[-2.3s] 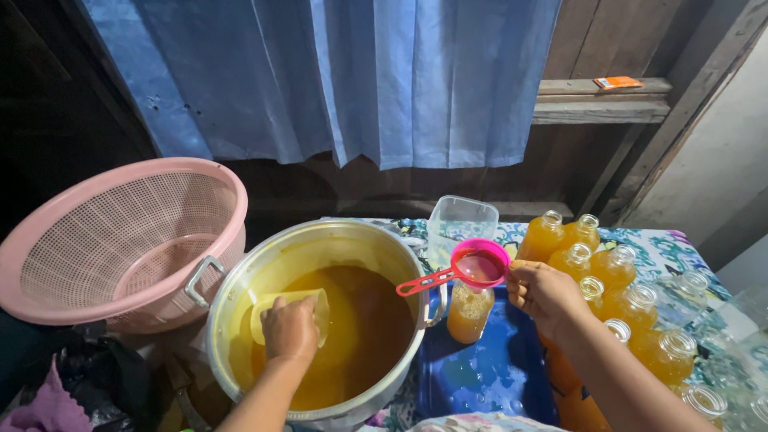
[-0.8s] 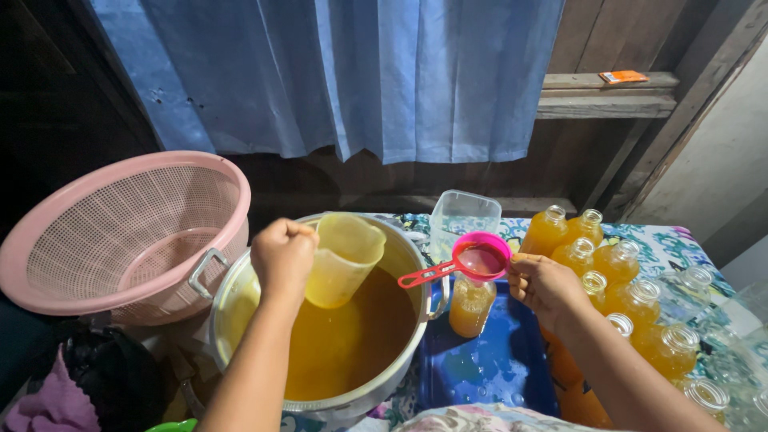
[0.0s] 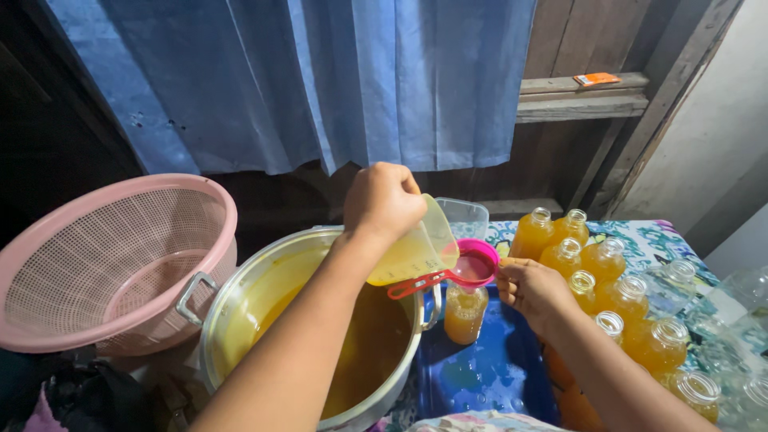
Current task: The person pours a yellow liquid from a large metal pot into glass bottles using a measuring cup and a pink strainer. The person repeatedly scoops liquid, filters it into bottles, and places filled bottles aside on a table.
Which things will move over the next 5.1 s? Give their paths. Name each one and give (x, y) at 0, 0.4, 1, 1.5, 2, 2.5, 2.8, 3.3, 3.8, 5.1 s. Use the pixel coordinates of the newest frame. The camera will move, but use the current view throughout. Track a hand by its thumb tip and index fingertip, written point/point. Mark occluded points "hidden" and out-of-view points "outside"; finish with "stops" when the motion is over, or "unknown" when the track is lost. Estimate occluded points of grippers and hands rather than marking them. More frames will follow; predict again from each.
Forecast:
translucent yellow measuring cup: (414, 244) (427, 247) (418, 245) (416, 246) (417, 244) (417, 243) (419, 241) (430, 221) (443, 230) (411, 225)
pink strainer with funnel: (473, 264) (473, 263) (473, 262) (472, 264) (472, 264) (472, 265) (472, 266) (474, 266) (475, 265) (489, 353)
left hand: (409, 195)/(415, 198) (436, 198)/(439, 195) (445, 207)/(448, 203) (449, 209)/(449, 204) (453, 212)/(457, 207) (457, 215)/(461, 209) (463, 218)/(466, 214) (472, 225)/(481, 230) (469, 222)/(478, 224) (369, 216)/(366, 211)
right hand: (506, 267)/(499, 266) (504, 268)/(500, 266) (504, 266)/(500, 266) (503, 267)/(499, 266) (502, 269)/(500, 269) (503, 269)/(501, 268) (503, 269)/(500, 268) (503, 268)/(501, 268) (504, 268)/(500, 267) (509, 341)/(505, 340)

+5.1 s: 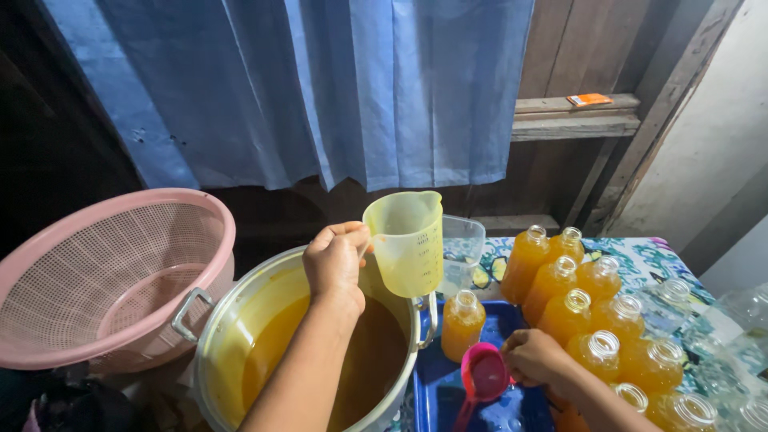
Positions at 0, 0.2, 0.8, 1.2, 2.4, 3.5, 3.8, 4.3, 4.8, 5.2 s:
translucent yellow measuring cup: (407, 242) (404, 246) (406, 250) (417, 254) (528, 239) (605, 221) (606, 225) (641, 229) (659, 248) (634, 244)
pink strainer with funnel: (486, 371) (474, 378) (482, 395) stops
glass bottle: (462, 328) (462, 328) (460, 328) (462, 325) (597, 260) (660, 278) (659, 280) (664, 271) stops
glass bottle: hidden hidden hidden hidden hidden hidden outside outside outside (752, 417)
left hand: (365, 234)/(362, 228) (363, 240)/(360, 234) (364, 244)/(361, 240) (379, 246)/(375, 242) (493, 225)/(490, 221) (567, 214)/(563, 209) (568, 217)/(564, 212) (600, 219)/(596, 215) (615, 234)/(610, 229) (591, 229)/(587, 225)
right hand: (506, 360)/(502, 358) (498, 360)/(492, 356) (453, 310)/(454, 282) (461, 310)/(461, 284) (600, 229)/(604, 211) (650, 269)/(655, 256) (647, 271)/(649, 254) (730, 271)/(724, 271) outside/(767, 378) outside/(751, 377)

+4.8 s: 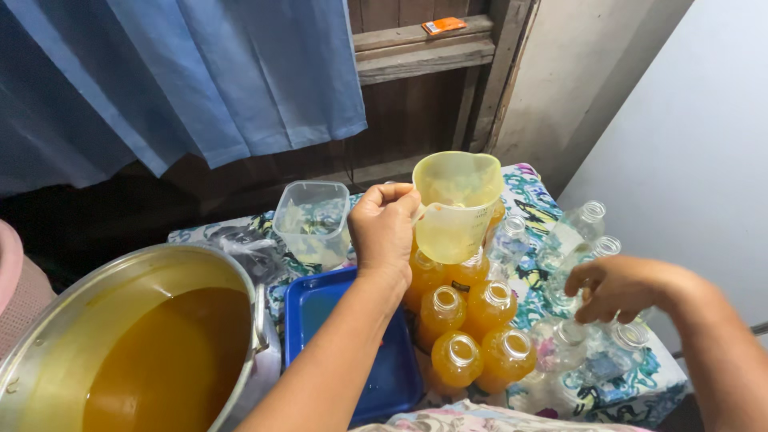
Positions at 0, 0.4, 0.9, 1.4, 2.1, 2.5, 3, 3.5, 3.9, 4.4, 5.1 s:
translucent yellow measuring cup: (456, 205) (433, 205) (354, 192) (245, 237) (201, 263) (207, 261) (207, 262) (186, 262) (175, 268) (166, 265) (167, 266)
pink strainer with funnel: (354, 361) (354, 361) (354, 361) (354, 361) (354, 361) (371, 352) (394, 333) (404, 239) (373, 231) (350, 247) (343, 249)
glass bottle: (558, 346) (557, 333) (483, 203) (348, 288) (334, 300) stops
left hand: (416, 196)/(412, 192) (392, 195)/(389, 191) (307, 193)/(302, 189) (199, 246)/(193, 239) (160, 273)/(153, 265) (168, 267)/(161, 259) (167, 265)/(160, 257) (141, 269)/(138, 259) (127, 275)/(124, 266) (120, 272)/(113, 263) (120, 274)/(116, 265)
right hand: (576, 319)/(571, 296) (566, 329)/(557, 299) (478, 181)/(502, 153) (338, 271)/(342, 244) (334, 293)/(343, 240) (363, 360)/(413, 325) (407, 342)/(418, 330) (418, 253)/(416, 243) (389, 239)/(386, 242) (365, 249)/(362, 254) (352, 250)/(351, 256)

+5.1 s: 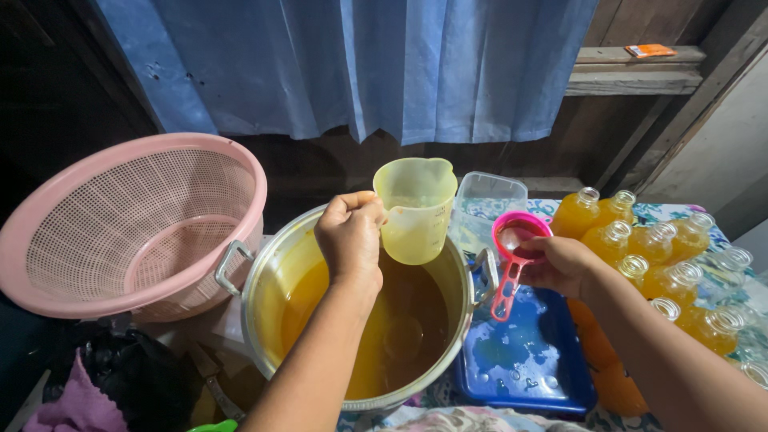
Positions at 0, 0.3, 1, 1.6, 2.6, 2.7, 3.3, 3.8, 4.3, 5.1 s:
translucent yellow measuring cup: (415, 209) (416, 207) (425, 212) (404, 209) (407, 226) (405, 225) (390, 244) (361, 262) (331, 280) (336, 290)
pink strainer with funnel: (522, 238) (542, 241) (583, 266) (557, 229) (552, 243) (549, 242) (555, 244) (548, 233) stops
glass bottle: (497, 288) (509, 298) (534, 313) (522, 282) (509, 297) (508, 297) (510, 295) (512, 288) (506, 292) (505, 293)
left hand: (378, 207)/(376, 198) (379, 203)/(375, 197) (389, 209)/(387, 202) (368, 208)/(365, 199) (375, 222)/(373, 215) (373, 223)/(371, 214) (365, 232)/(360, 226) (356, 259)/(354, 252) (352, 289)/(359, 283) (355, 300)/(363, 293)
right hand: (526, 241)/(517, 248) (544, 243)/(538, 248) (587, 274)/(571, 273) (563, 234)/(558, 235) (560, 246)/(549, 249) (564, 241)/(554, 248) (541, 273)/(536, 267) (549, 261)/(537, 270) stops

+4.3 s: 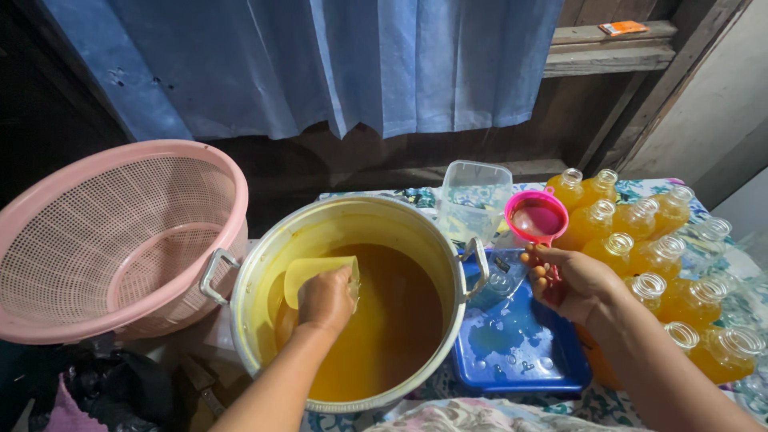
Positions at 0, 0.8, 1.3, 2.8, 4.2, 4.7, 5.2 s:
translucent yellow measuring cup: (322, 280) (327, 289) (363, 296) (485, 185) (486, 192) (483, 189) (486, 181)
left hand: (344, 287)/(350, 281) (348, 299)/(355, 290) (361, 290)/(357, 285) (479, 156)/(475, 149) (516, 168)/(521, 163) (517, 171)/(526, 165) (527, 172)/(531, 173)

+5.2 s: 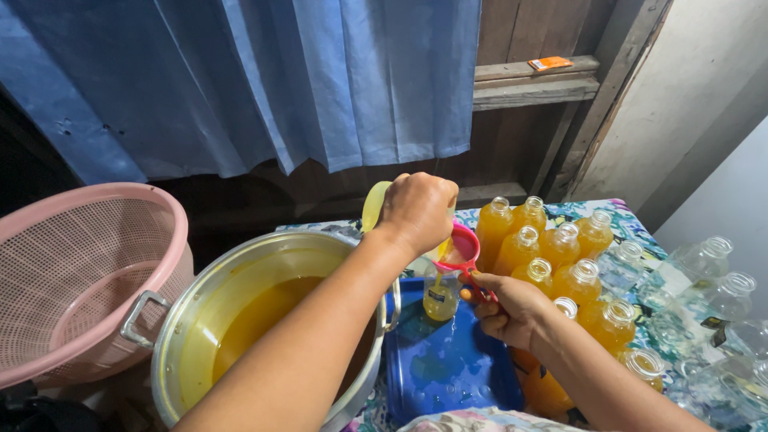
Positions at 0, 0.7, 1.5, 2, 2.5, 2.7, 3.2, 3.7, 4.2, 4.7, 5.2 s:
translucent yellow measuring cup: (406, 217) (415, 206) (314, 252) (284, 305) (271, 325) (277, 327) (298, 330) (316, 328) (330, 262) (378, 223) (396, 226)
left hand: (441, 207)/(446, 208) (453, 226)/(462, 224) (286, 241)/(284, 238) (291, 302)/(293, 295) (295, 333)/(302, 317) (299, 335)/(307, 320) (307, 326)/(310, 320) (287, 311)/(292, 309) (291, 231)/(297, 228) (360, 185)/(367, 180) (414, 190)/(417, 188)

